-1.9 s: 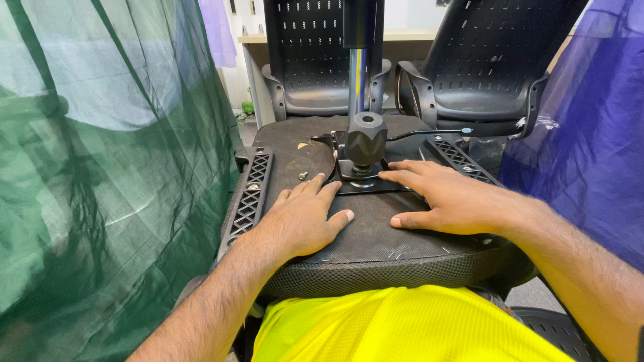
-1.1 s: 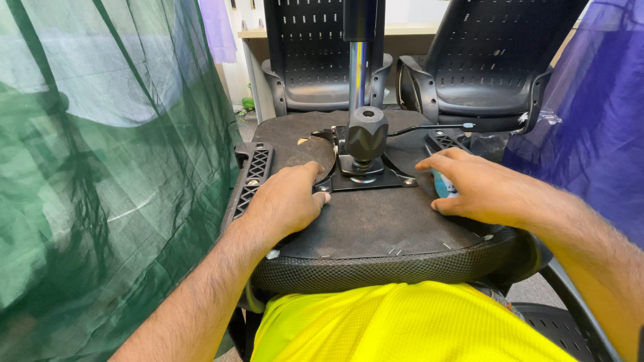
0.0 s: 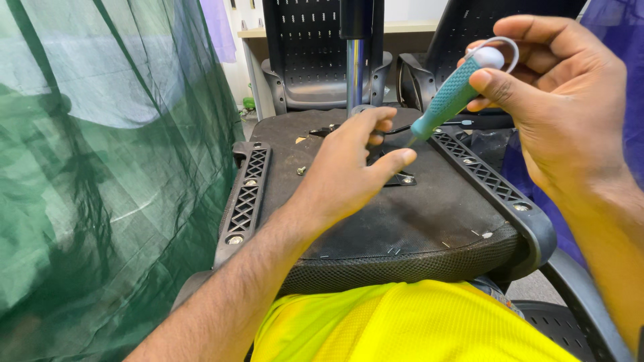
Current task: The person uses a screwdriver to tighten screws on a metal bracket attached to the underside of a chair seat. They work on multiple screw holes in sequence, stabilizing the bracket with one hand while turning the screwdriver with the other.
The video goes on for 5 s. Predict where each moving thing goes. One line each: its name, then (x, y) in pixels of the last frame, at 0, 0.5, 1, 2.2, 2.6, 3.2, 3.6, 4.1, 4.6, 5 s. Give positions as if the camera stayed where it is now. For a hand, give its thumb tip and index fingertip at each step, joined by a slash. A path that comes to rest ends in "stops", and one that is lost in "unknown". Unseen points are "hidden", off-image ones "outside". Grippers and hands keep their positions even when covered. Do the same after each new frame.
teal-handled screwdriver: (435, 114) (410, 108) (437, 95) (426, 104) (425, 111) (424, 116) (428, 114) stops
left hand: (407, 153)/(391, 110) (378, 169)/(380, 165) (376, 142)/(348, 157) (397, 151)/(377, 131) (399, 149)/(374, 131) (397, 132)/(386, 120) (397, 132)/(386, 122) (395, 131)/(388, 123) (400, 126)/(389, 119) (416, 124)/(405, 114)
right hand: (481, 75)/(501, 32) (458, 39)/(460, 4) (445, 59)/(468, 1) (425, 80)/(440, 33) (426, 81)/(440, 49) (424, 91)/(440, 44) (430, 88)/(446, 38) (435, 84)/(452, 41) (434, 88)/(451, 36) (430, 93)/(450, 39)

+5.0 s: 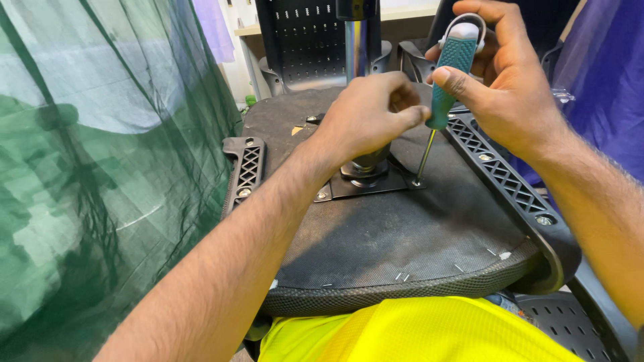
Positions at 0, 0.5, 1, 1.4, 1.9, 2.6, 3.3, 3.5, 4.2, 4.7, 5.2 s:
left hand: (423, 114)/(410, 104) (453, 105)/(444, 97) (449, 110)/(439, 102) (446, 107)/(440, 97) (449, 107)/(436, 79) (443, 116)/(438, 101) (435, 131)/(432, 113) (437, 128)/(431, 112) (437, 133)/(428, 105) (436, 122)/(443, 97) (445, 124)/(433, 107)
right hand: (438, 79)/(458, 15) (438, 70)/(462, 10) (435, 67)/(453, 35) (449, 61)/(453, 33) (427, 72)/(441, 26) (456, 13)/(440, 32) outside/(446, 46) (457, 12)/(428, 45) (423, 49)/(453, 37) (478, 30)/(485, 30) (455, 44)/(466, 29)

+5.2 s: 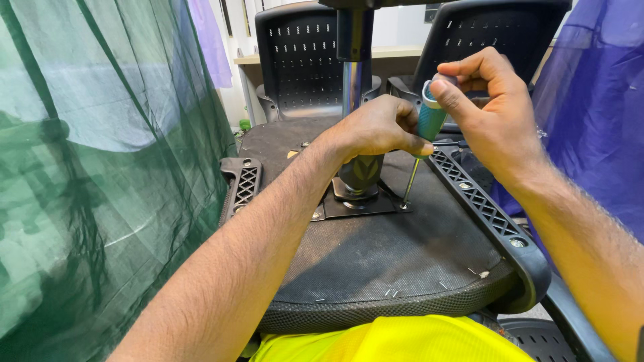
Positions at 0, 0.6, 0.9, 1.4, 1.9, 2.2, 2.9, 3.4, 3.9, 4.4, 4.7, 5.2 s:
left hand: (428, 154)/(418, 138) (427, 135)/(428, 114) (425, 130)/(428, 113) (432, 134)/(431, 118) (434, 119)/(430, 102) (437, 127)/(423, 112) (436, 133)/(424, 115) (432, 128)/(432, 109) (438, 138)/(427, 107) (432, 136)/(434, 123) (437, 139)/(423, 113) (430, 135)/(430, 117)
right hand: (435, 88)/(444, 75) (438, 79)/(444, 71) (454, 79)/(449, 72) (426, 98)/(448, 77) (452, 90)/(447, 73) (429, 103)/(443, 80) (443, 89)/(441, 80) (444, 87)/(441, 81) (421, 99)/(432, 87) (439, 81)/(432, 81) (416, 102)/(429, 81) (442, 91)/(433, 80)

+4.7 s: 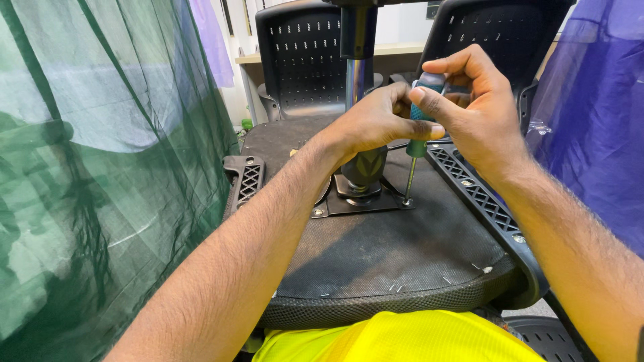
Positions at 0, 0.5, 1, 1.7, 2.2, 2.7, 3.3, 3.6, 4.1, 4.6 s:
left hand: (438, 132)/(423, 106) (430, 128)/(430, 110) (436, 137)/(431, 95) (438, 134)/(425, 106) (433, 131)/(425, 111) (428, 136)/(429, 114) (436, 139)/(424, 105) (426, 136)/(425, 104) (434, 137)/(424, 109) (426, 134)/(426, 117)
right hand: (416, 94)/(430, 73) (443, 83)/(434, 72) (415, 89)/(424, 73) (411, 97)/(427, 71) (430, 77)/(428, 68) (427, 84)/(426, 69) (412, 99)/(426, 74) (432, 89)/(424, 72) (403, 105)/(418, 77) (433, 94)/(427, 67)

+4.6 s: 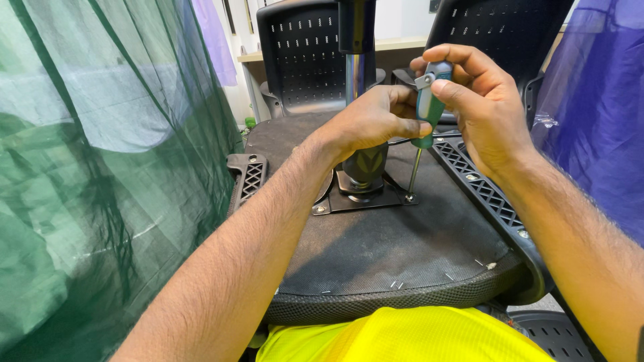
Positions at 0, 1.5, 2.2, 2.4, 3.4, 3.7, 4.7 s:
left hand: (430, 128)/(430, 112) (439, 99)/(431, 58) (435, 109)/(424, 62) (434, 113)/(417, 66) (445, 112)/(412, 74) (444, 115)/(412, 72) (433, 112)/(414, 64)
right hand: (437, 87)/(430, 60) (452, 68)/(444, 59) (440, 66)/(437, 57) (448, 68)/(433, 59) (420, 85)/(431, 64) (431, 70)/(435, 56) (436, 76)/(430, 53)

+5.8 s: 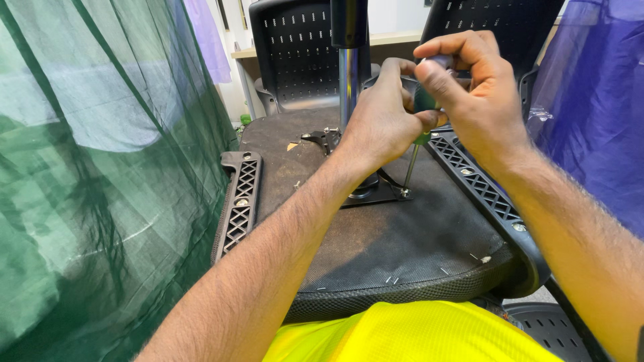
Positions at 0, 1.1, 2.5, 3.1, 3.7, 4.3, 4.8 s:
left hand: (439, 118)/(411, 72) (434, 114)/(412, 81) (433, 115)/(404, 66) (434, 106)/(408, 59) (430, 108)/(411, 64) (436, 116)/(408, 72) (429, 109)/(408, 60)
right hand: (421, 70)/(422, 59) (411, 82)/(426, 53) (416, 84)/(422, 55) (438, 65)/(431, 44) (426, 71)/(434, 41) (407, 87)/(437, 51) (438, 72)/(425, 47)

